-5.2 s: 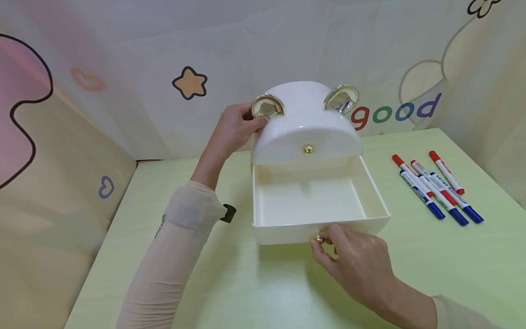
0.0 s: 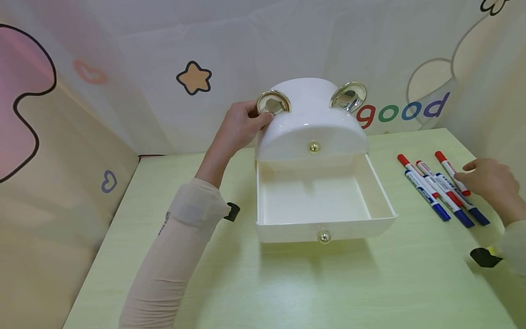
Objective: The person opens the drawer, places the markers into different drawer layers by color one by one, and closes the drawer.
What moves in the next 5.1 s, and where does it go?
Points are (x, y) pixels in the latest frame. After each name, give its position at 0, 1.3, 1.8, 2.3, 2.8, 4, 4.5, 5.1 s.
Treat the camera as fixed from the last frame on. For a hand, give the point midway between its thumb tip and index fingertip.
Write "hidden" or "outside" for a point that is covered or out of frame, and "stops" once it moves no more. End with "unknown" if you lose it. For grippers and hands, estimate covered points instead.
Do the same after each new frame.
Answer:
red-capped white marker: (452, 173) hidden hidden hidden (448, 125) (356, 165) (328, 191) (323, 205)

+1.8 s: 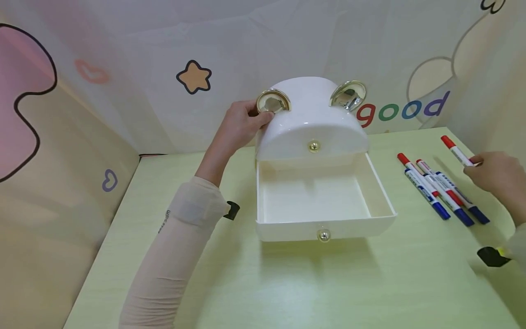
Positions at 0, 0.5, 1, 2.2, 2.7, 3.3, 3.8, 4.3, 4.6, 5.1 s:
red-capped white marker: hidden hidden (447, 124) (356, 164) (328, 190) (323, 203) hidden hidden hidden hidden

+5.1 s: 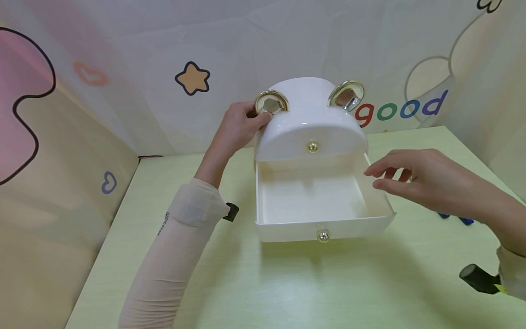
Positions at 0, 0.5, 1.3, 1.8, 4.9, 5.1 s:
right hand: (368, 181) (387, 173) (415, 161) (428, 157) unknown

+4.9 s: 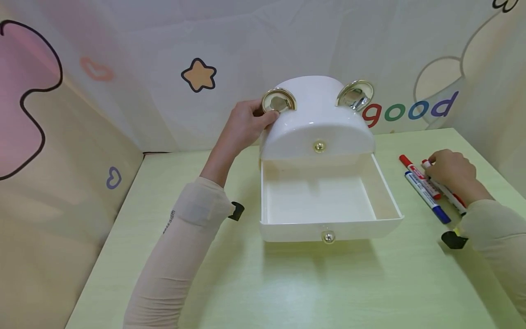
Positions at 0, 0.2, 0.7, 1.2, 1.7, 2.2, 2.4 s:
red-capped white marker: hidden (448, 179) (459, 170) (461, 162) (448, 154) (408, 149) (390, 149)

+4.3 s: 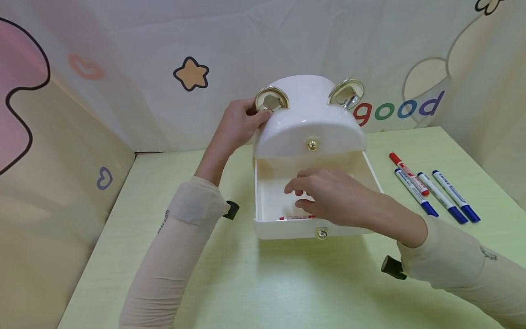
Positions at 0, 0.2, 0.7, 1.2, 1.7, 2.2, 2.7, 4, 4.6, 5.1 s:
right hand: (294, 199) (296, 199) (302, 197) (314, 190) (334, 180) (354, 174) (376, 169) (412, 162) (416, 164) (409, 168)

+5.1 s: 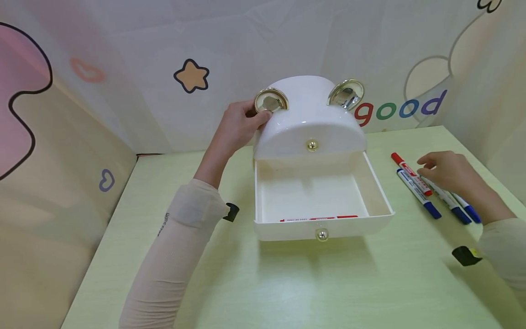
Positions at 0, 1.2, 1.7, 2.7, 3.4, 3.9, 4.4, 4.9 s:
red-capped marker with red label: (412, 174) (410, 174) (408, 171) (417, 161) (415, 149) (411, 140) (394, 143) (370, 149)
right hand: (411, 169) (400, 167) (398, 167) (407, 160) (403, 151) (401, 144) (386, 148) (362, 157)

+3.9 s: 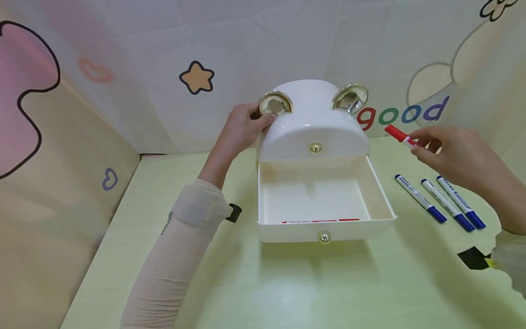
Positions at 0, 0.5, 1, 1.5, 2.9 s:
red-capped marker with red label: (413, 144) (397, 147) (373, 153) (343, 169) (310, 193)
right hand: (403, 149) (388, 152) (365, 160) (338, 174) (307, 196)

